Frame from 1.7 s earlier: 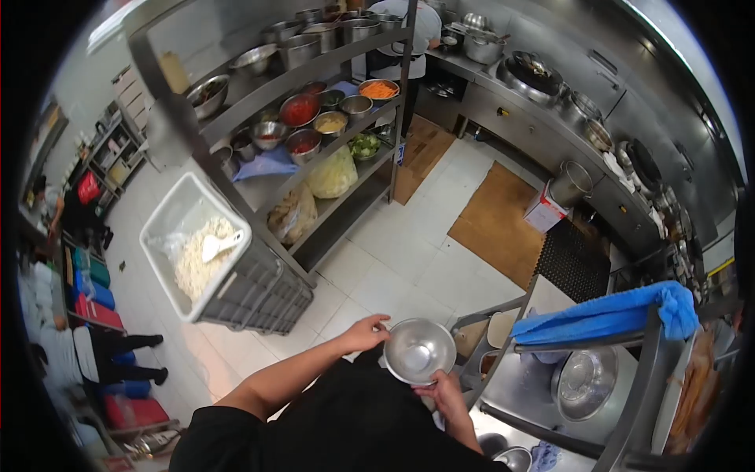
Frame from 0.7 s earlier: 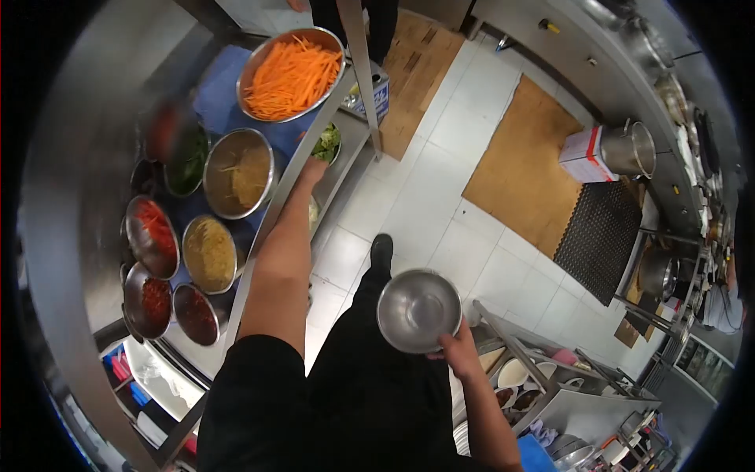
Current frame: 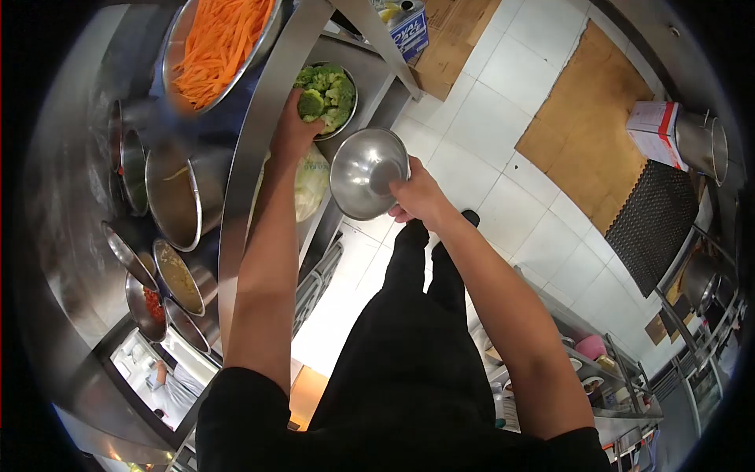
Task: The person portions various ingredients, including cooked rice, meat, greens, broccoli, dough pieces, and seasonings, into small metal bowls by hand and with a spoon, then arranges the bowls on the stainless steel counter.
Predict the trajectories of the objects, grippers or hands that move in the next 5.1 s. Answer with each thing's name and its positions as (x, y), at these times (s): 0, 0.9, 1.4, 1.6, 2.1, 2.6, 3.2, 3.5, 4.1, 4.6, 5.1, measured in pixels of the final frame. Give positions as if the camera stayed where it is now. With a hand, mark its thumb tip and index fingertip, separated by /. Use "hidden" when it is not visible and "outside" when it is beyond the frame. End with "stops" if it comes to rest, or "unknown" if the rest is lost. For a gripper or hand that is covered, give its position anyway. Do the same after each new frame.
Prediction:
small steel bowl: (370, 173) (384, 187) (370, 180) (361, 180) (376, 185) (375, 194) (388, 214) (408, 245) (452, 271) (464, 295) (441, 283)
handful of broccoli florets: (311, 104) (390, 182) (378, 176) (373, 169) (381, 170) (383, 181) (395, 198) (418, 229) (459, 257) (473, 282) (452, 272)
handful of broccoli florets: hidden (308, 97) (301, 132) (359, 196) (361, 213) (368, 207) (375, 235) (394, 269) (438, 290) (448, 303) (441, 366)
single broccoli floret: hidden hidden hidden hidden (363, 186) (364, 200) (347, 209) (339, 293) hidden hidden hidden
left hand: (324, 117)/(305, 85) (326, 110)/(306, 75) (313, 142)/(293, 120) (358, 205)/(357, 166) (348, 213)/(329, 161) (373, 202)/(360, 178) (319, 197)/(340, 190) (309, 256)/(339, 262) (322, 136)/(305, 125) (322, 94)/(302, 84) (433, 314)/(442, 291)
right hand: (394, 181)/(406, 159) (408, 201)/(410, 176) (397, 191)/(401, 162) (391, 194)/(392, 161) (404, 200)/(405, 167) (405, 210)/(407, 176) (422, 241)/(423, 198) (444, 285)/(444, 234) (479, 300)/(480, 268) (479, 328)/(484, 301) (458, 321)/(466, 287)

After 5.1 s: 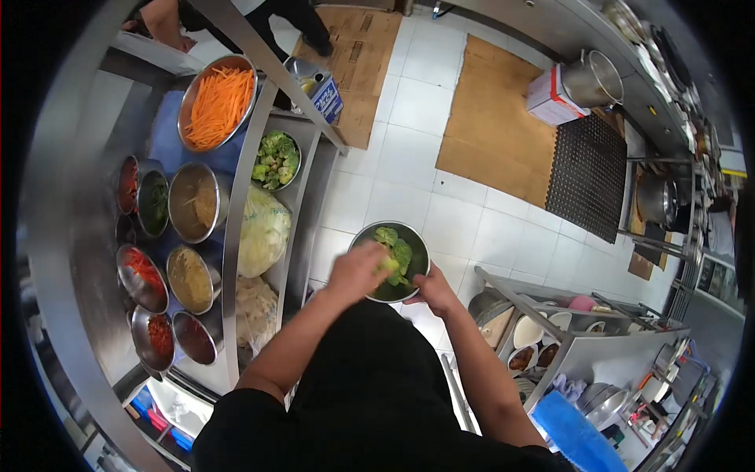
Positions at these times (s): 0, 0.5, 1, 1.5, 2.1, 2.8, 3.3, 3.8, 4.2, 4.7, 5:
small steel bowl: (393, 261) (446, 353) (467, 462) outside (589, 435) stops
small steel bowl: hidden (526, 465) (526, 465) (526, 465) (526, 465) hidden hidden outside (458, 469) (438, 451) (425, 466)
handful of broccoli florets: (398, 249) (449, 340) (471, 456) outside (589, 434) stops
handful of broccoli florets: (422, 331) (437, 382) outside hidden hidden hidden hidden hidden hidden hidden hidden
single broccoli floret: hidden (411, 383) (429, 437) (408, 436) (361, 444) hidden hidden hidden hidden hidden hidden
pinch of shredded ginger: hidden hidden hidden hidden hidden hidden hidden (166, 255) (165, 259) (158, 255) (156, 281)
left hand: (388, 270)/(387, 247) (432, 384)/(434, 364) (456, 432)/(449, 427) (430, 431)/(423, 429) (383, 442)/(370, 438) unknown
right hand: (413, 277)/(412, 254) (465, 395)/(463, 376) outside outside (523, 464)/(521, 466) unknown

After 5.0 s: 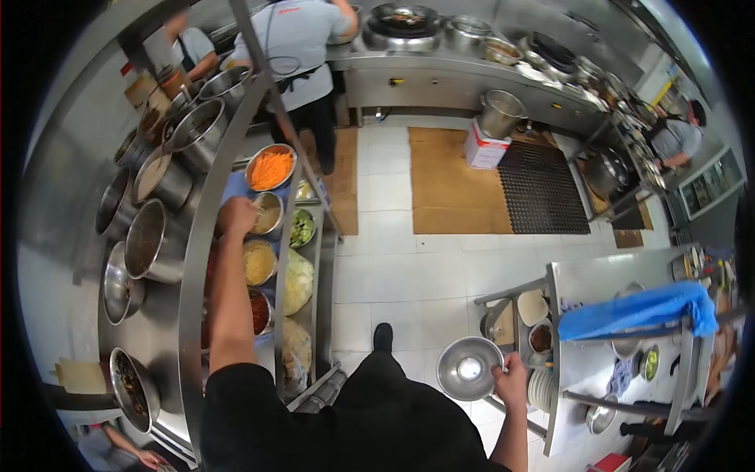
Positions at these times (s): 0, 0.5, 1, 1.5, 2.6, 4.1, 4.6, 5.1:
small steel bowl: (470, 368) (507, 425) outside (607, 454) (665, 340) stops
single broccoli floret: hidden (513, 419) (583, 467) (622, 452) (657, 424) (683, 383) (716, 341) hidden
pinch of shredded ginger: (261, 212) (491, 393) (548, 465) (598, 451) (662, 341) stops
left hand: (255, 210)/(254, 209) (520, 428)/(520, 421) outside/(584, 469) (623, 455)/(625, 450) (665, 419)/(659, 416) (694, 353)/(692, 349) (688, 356)/(685, 351) (669, 379)/(666, 377)
right hand: (497, 366)/(505, 365) (534, 442)/(537, 443) outside (614, 463)/(614, 464) (660, 425)/(656, 419) (684, 381)/(682, 382) (717, 339)/(716, 341) unknown

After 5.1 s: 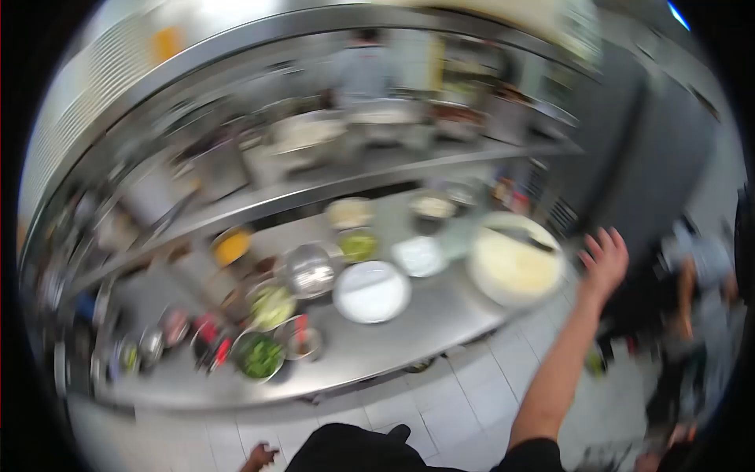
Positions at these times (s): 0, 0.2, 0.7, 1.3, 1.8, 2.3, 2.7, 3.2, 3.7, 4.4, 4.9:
small steel bowl: (98, 369) (98, 369) (98, 369) (98, 369) (98, 369) (88, 362) (78, 362) (74, 370) (73, 370) (82, 344) (86, 340)
left hand: (280, 449)/(270, 442) (259, 457)/(248, 453) outside outside outside (100, 446)/(102, 449) (102, 436)/(105, 439) (98, 433)/(100, 436) (92, 427)/(96, 430) (78, 361)/(80, 362) (80, 333)/(79, 331)
right hand: (606, 234)/(610, 229) (447, 301)/(460, 285) (174, 457)/(171, 451) (101, 395)/(101, 390) (91, 362)/(95, 357) (85, 353)/(85, 349) (78, 359)/(76, 359) (72, 364)/(71, 364) (70, 363)/(71, 362) (81, 338)/(81, 337) (85, 333)/(85, 331)

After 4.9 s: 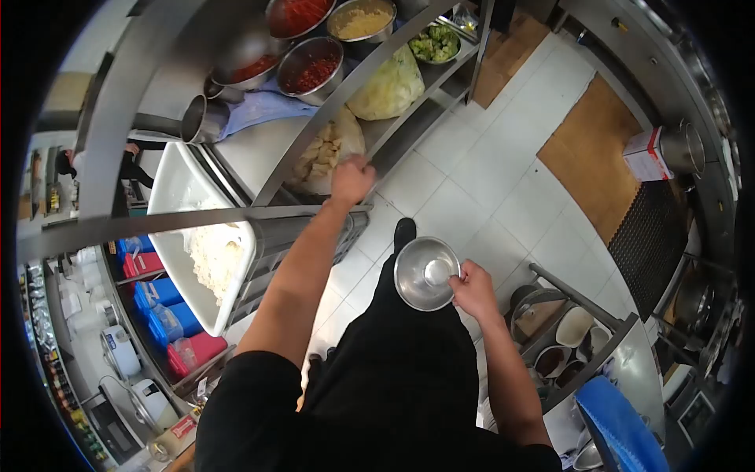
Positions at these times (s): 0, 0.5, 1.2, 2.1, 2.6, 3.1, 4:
small steel bowl: (427, 273) (367, 232) (380, 218) (383, 213) (384, 210) (382, 209) (397, 213)
handful of pale dough pieces: hidden (309, 152) (386, 212) (388, 200) (388, 198) (386, 196) (400, 200)
handful of pale dough pieces: hidden hidden (327, 139) (394, 217) (394, 216) (392, 215) (396, 223)
left hand: (366, 167)/(358, 150) (305, 136)/(298, 136) (335, 124)/(320, 111) (269, 148)/(270, 147) (310, 153)/(298, 142) (324, 152)/(316, 148) (317, 112)/(312, 113)
right hand: (454, 275)/(462, 279) (391, 226)/(398, 230) (404, 218)/(412, 222) (407, 214)/(415, 218) (406, 212)/(414, 215) (405, 210)/(414, 215) (419, 217)/(425, 220)

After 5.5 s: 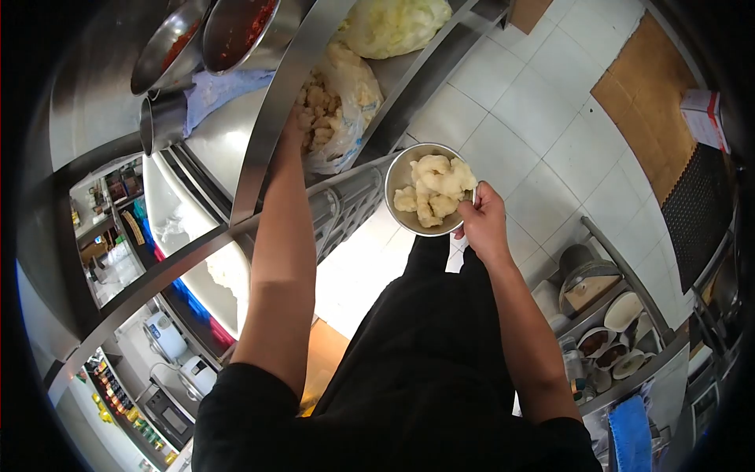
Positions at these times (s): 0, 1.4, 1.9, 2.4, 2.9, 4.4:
small steel bowl: (429, 189) (481, 334) outside outside outside outside
handful of pale dough pieces: (439, 173) (505, 325) outside outside outside outside
handful of pale dough pieces: (432, 209) (469, 247) (485, 389) (456, 471) outside hidden
left hand: (294, 92)/(280, 86) (457, 261)/(456, 210) (471, 393)/(491, 365) (458, 424)/(485, 419) (485, 460)/(501, 455) outside
right hand: (462, 200)/(464, 200) (490, 247)/(491, 247) (516, 404)/(525, 390) outside outside outside

